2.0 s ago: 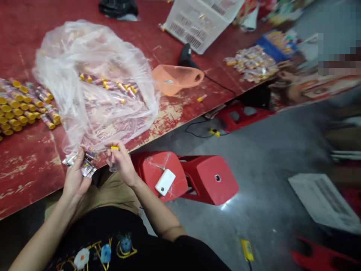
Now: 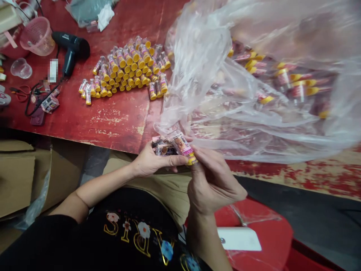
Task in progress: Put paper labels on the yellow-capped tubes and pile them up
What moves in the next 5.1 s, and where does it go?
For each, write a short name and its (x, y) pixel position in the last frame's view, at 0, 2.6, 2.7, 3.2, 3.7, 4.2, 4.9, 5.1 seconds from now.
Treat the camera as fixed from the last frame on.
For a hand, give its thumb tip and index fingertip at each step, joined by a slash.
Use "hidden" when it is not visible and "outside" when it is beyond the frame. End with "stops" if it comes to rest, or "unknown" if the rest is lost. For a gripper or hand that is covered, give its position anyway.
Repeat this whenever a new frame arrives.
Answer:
bundle of printed labels: (162, 149) (134, 129) (133, 129) (139, 131) (139, 132) (146, 136) (146, 141) (145, 139)
yellow-capped tube: hidden (177, 133) (187, 131) (186, 144) (169, 151) (167, 149) (160, 136) (157, 132)
left hand: (197, 163)/(191, 144) (152, 116)/(143, 122) (151, 115)/(142, 123) (159, 121)/(150, 128) (160, 121)/(150, 124) (167, 129)/(156, 127) (176, 145)/(162, 134) (172, 142)/(160, 132)
right hand: (187, 157)/(195, 152) (171, 125)/(170, 125) (196, 129)/(186, 123) (195, 145)/(208, 136) (169, 158)/(178, 150) (167, 156)/(176, 135) (171, 146)/(173, 144) (168, 145)/(170, 141)

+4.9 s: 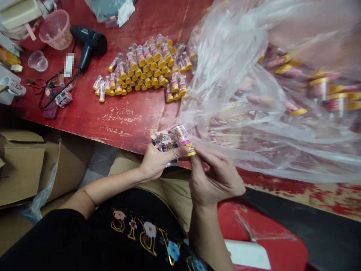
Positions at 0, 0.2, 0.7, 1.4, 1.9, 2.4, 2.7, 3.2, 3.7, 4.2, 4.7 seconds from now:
bundle of printed labels: (164, 145) (161, 141) (151, 133) (161, 131) (149, 131) (149, 132) (151, 133) (162, 138) (163, 139) (162, 146) (158, 144)
yellow-capped tube: (184, 141) (182, 137) (194, 80) (192, 78) stops
yellow-capped tube: hidden hidden hidden (252, 127) (189, 143) (189, 149) (188, 153) (189, 151) (184, 147) (186, 146) (181, 150)
left hand: (200, 152)/(181, 138) (195, 149)/(178, 136) (159, 123)/(157, 118) (180, 121)/(168, 114) (172, 123)/(155, 115) (167, 118)/(154, 116) (174, 122)/(161, 119) (190, 136)/(175, 132) (193, 145)/(178, 135) (193, 154)/(180, 144) (184, 141)/(174, 133)
right hand: (190, 152)/(193, 149) (186, 150)/(190, 146) (202, 79)/(202, 76) (233, 119)/(247, 118) (172, 133)/(179, 131) unknown

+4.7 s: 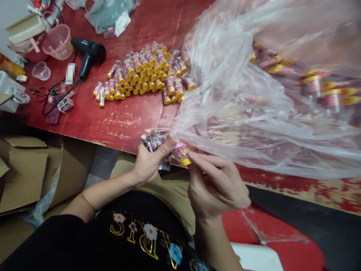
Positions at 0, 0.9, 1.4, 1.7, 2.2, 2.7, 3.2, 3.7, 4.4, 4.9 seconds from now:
bundle of printed labels: (157, 145) (156, 144) (134, 136) (147, 132) (152, 133) (145, 133) (156, 140) (155, 136) (159, 142) (157, 141)
yellow-capped tube: (179, 150) (179, 147) (190, 86) (178, 88) stops
yellow-capped tube: hidden hidden hidden hidden (191, 143) (205, 143) (199, 150) (184, 149) (179, 148) (175, 143)
left hand: (180, 140)/(172, 134) (178, 136)/(171, 126) (144, 129)/(140, 126) (160, 126)/(152, 124) (174, 125)/(161, 122) (163, 121)/(154, 125) (177, 127)/(166, 132) (181, 137)/(172, 133) (187, 159)/(182, 139) (185, 155)/(181, 132)
right hand: (187, 160)/(191, 153) (185, 157)/(191, 149) (199, 87)/(195, 82) (298, 51)/(295, 69) (168, 137)/(173, 137) (210, 138)/(200, 130) (195, 151)/(207, 140) (183, 163)/(194, 153) (188, 158)/(193, 150) (182, 152)/(189, 145)

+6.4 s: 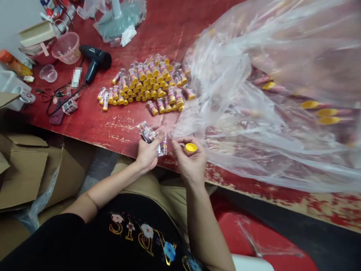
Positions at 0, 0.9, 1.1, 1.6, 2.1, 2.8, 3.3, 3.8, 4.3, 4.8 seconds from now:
bundle of printed labels: (150, 136) (145, 139) (147, 141) (155, 146) (156, 145) (129, 109) (139, 137) (146, 139) (148, 140) (150, 142)
yellow-capped tube: (190, 150) (214, 160) (214, 165) (195, 158) (178, 151) (146, 108) stops
yellow-capped tube: hidden hidden hidden hidden hidden hidden hidden hidden (191, 153) (213, 160)
left hand: (170, 130)/(159, 126) (166, 131)/(156, 133) (169, 134)/(158, 136) (180, 142)/(166, 139) (186, 154)/(172, 132) (140, 104)/(136, 104) (149, 129)/(147, 128) (167, 131)/(158, 134) (173, 140)/(160, 136) (170, 138)/(160, 139)
right hand: (172, 141)/(173, 144) (217, 151)/(202, 146) (224, 161)/(218, 154) (197, 162)/(205, 159) (184, 166)/(195, 155) (295, 110)/(288, 109) unknown

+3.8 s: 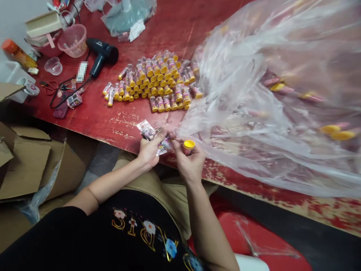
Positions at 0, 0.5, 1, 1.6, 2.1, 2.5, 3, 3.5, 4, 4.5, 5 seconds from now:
bundle of printed labels: (151, 135) (153, 136) (156, 138) (161, 138) (165, 141) (171, 145) (162, 137) (164, 140) (159, 139) stops
yellow-capped tube: hidden (197, 150) (221, 157) (190, 159) (185, 158) (189, 157) (191, 154) (180, 160) (194, 157) (192, 156) (187, 154)
left hand: (174, 128)/(163, 130) (179, 136)/(165, 133) (177, 134)/(166, 136) (183, 140)/(175, 134) (184, 140)/(175, 143) (188, 145)/(183, 147) (182, 134)/(170, 140) (184, 136)/(172, 145) (174, 136)/(171, 136) (180, 133)/(174, 142) (185, 136)/(183, 135)

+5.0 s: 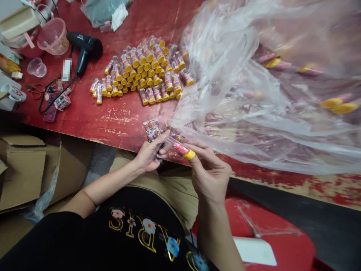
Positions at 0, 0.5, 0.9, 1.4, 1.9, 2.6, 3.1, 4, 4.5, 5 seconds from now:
bundle of printed labels: (153, 133) (151, 134) (151, 134) (155, 138) (156, 136) (155, 134) (155, 133) (157, 133) (158, 135) (160, 136)
yellow-capped tube: (180, 148) (176, 148) (185, 146) (189, 142) (194, 148) (193, 152) (200, 155) (196, 159) (202, 159) (201, 158)
left hand: (176, 129)/(174, 128) (173, 130)/(170, 133) (174, 133)/(165, 136) (174, 134)/(166, 137) (179, 132)/(166, 141) (175, 133)/(166, 136) (178, 132)/(166, 138) (180, 132)/(168, 140) unknown
right hand: (185, 152)/(183, 146) (182, 153)/(180, 147) (187, 153)/(186, 144) (191, 154)/(188, 146) (200, 155)/(198, 147) (205, 160)/(203, 152) (210, 164)/(211, 155) (206, 172)/(207, 160) (212, 168)/(215, 158) (214, 168)/(212, 160)

